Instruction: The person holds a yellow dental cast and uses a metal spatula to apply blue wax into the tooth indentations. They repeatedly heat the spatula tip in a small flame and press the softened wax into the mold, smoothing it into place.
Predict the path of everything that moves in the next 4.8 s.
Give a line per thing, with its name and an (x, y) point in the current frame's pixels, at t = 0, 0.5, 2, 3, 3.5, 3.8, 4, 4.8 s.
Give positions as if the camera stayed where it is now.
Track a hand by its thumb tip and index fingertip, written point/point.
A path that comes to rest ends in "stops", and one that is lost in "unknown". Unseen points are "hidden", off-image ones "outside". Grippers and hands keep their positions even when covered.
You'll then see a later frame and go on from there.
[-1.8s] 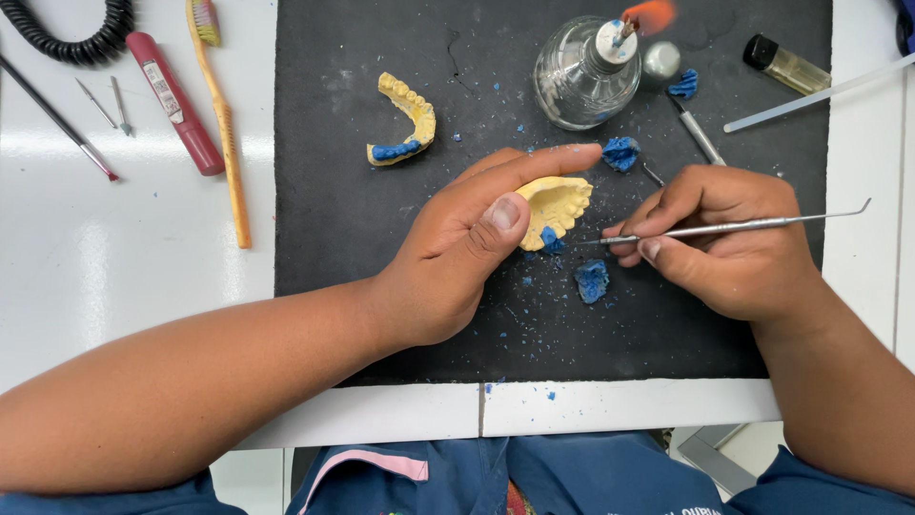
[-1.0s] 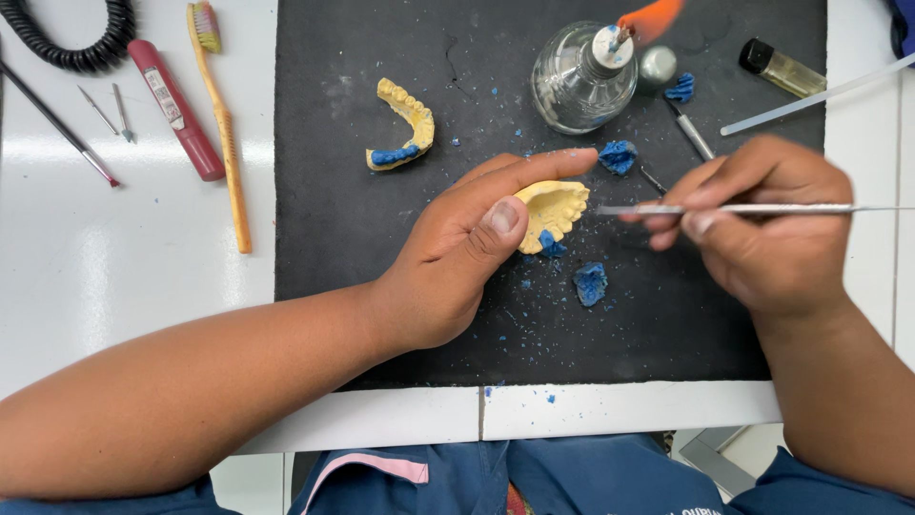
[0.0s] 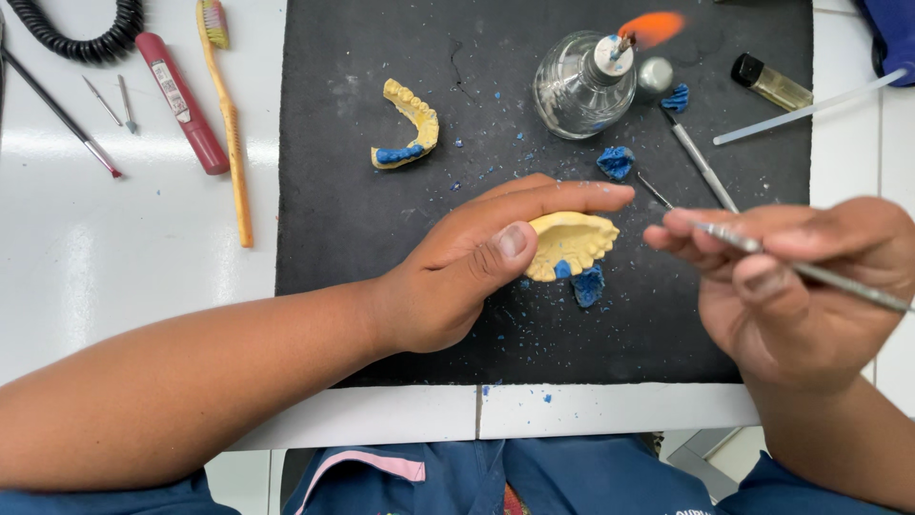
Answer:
yellow full-palate dental cast: (569, 243) (576, 258) (572, 261) (594, 245) (597, 268) (588, 256) (588, 255) (610, 237)
double-ended metal wax spatula: (801, 266) (746, 341) (725, 348) (815, 228) (700, 254) (672, 257) (666, 257) (800, 208)
left hand: (518, 224)/(604, 206) (533, 249)/(612, 230) (537, 254)/(607, 230) (577, 306)/(621, 195) (600, 350)/(576, 216) (591, 331)/(561, 203) (595, 328)/(565, 206) (596, 308)/(624, 172)
right hand: (760, 261)/(774, 238) (681, 328)/(696, 312) (663, 337)/(671, 320) (728, 193)/(748, 184) (663, 256)/(662, 233) (667, 262)/(643, 252) (664, 260)/(639, 250) (736, 202)/(700, 214)

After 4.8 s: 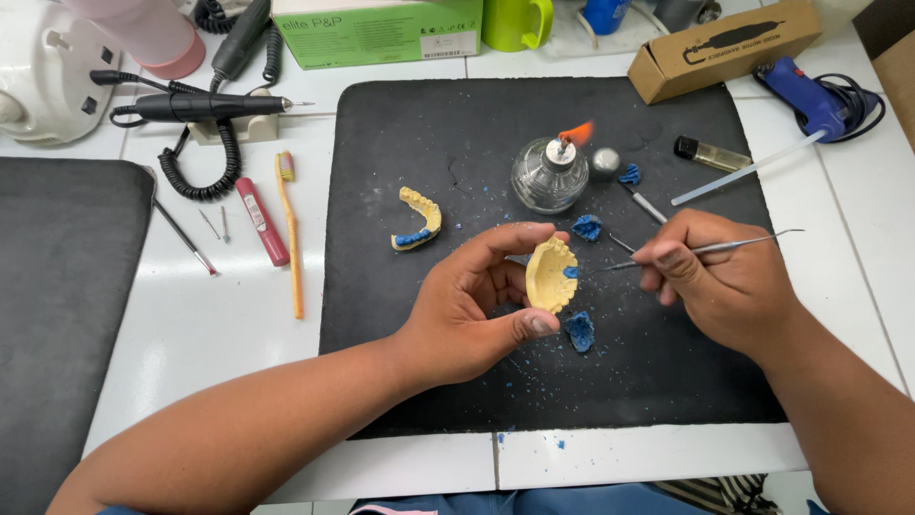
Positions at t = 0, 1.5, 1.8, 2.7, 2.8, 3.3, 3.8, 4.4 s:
yellow full-palate dental cast: (550, 276) (542, 255) (543, 253) (544, 270) stops
double-ended metal wax spatula: (703, 249) (717, 246) (722, 250) (719, 209) (706, 198) (675, 188) stops
left hand: (550, 326)/(552, 234) (538, 290)/(536, 216) (542, 296)/(536, 216) (552, 314)/(534, 238) (553, 320)/(535, 242) (557, 322)/(546, 242) (552, 315)/(547, 233) (554, 314)/(547, 235)
right hand: (654, 251)/(642, 267) (655, 239)/(640, 237) (655, 247)/(650, 234) (672, 203)/(677, 192) (684, 190)/(675, 178) (657, 184)/(639, 167) (656, 186)/(643, 177) (651, 187)/(648, 176)

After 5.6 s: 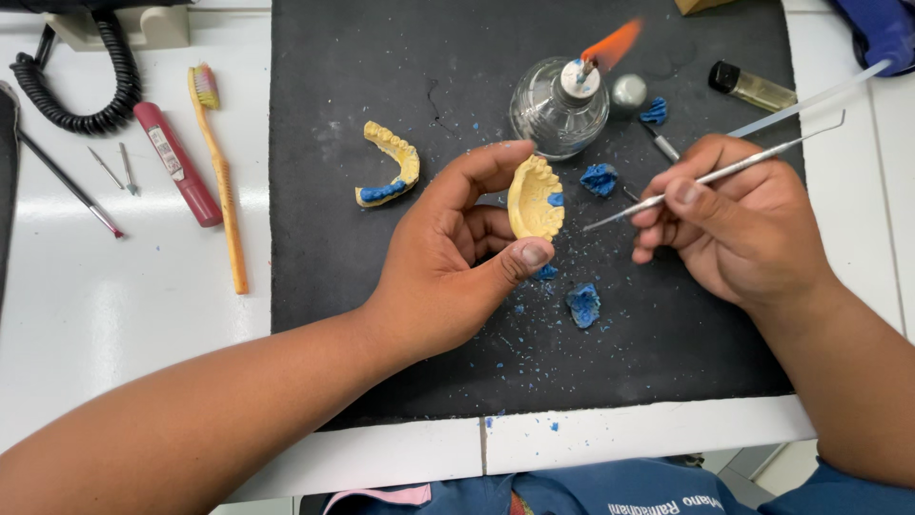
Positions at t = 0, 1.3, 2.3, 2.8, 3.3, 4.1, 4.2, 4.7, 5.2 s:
yellow full-palate dental cast: (535, 199) (562, 271) (565, 275) (562, 275) (561, 274) (558, 271) (545, 244) (522, 200) (525, 206)
double-ended metal wax spatula: (715, 176) (772, 305) (750, 320) (747, 319) (744, 316) (748, 302) (759, 266) (694, 234) (755, 126)
left hand: (546, 248)/(531, 150) (514, 265)/(590, 236) (516, 269)/(588, 248) (511, 270)/(591, 243) (513, 267)/(592, 244) (507, 261)/(589, 231) (488, 242)/(571, 206) (480, 202)/(541, 166) (482, 207)/(542, 170)
right hand: (684, 185)/(672, 196) (724, 307)/(721, 291) (701, 320)/(701, 304) (700, 317)/(700, 302) (698, 316)/(694, 302) (712, 299)/(709, 278) (728, 269)/(731, 249) (607, 254)/(616, 252) (725, 124)/(728, 125)

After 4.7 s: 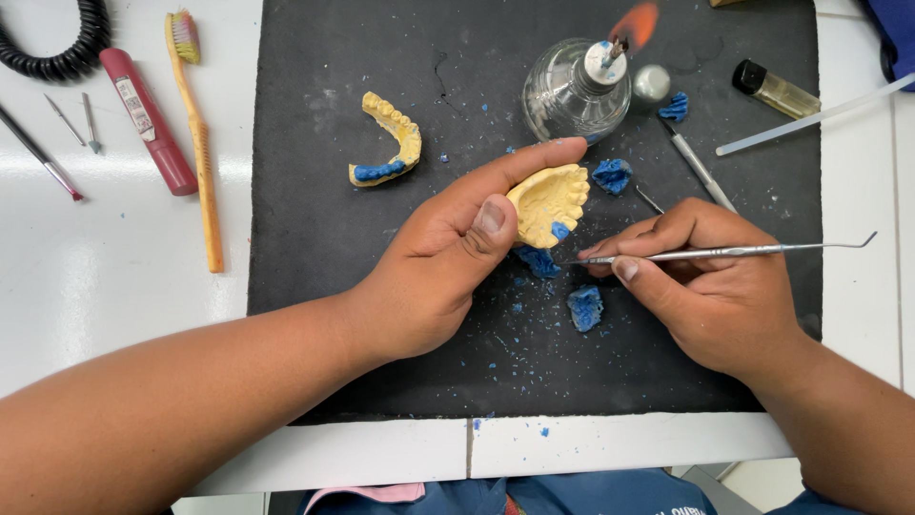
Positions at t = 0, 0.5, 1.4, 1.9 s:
yellow full-palate dental cast: (548, 205) (550, 211) (557, 238) (558, 284)
double-ended metal wax spatula: (722, 252) (804, 139) (789, 167) (749, 312)
left hand: (503, 206)/(568, 166) (505, 211)/(569, 170) (503, 232)/(585, 189) (510, 261)/(604, 247)
right hand: (624, 263)/(635, 263) (771, 134)/(774, 135) (765, 170)/(747, 160) (713, 318)/(703, 296)

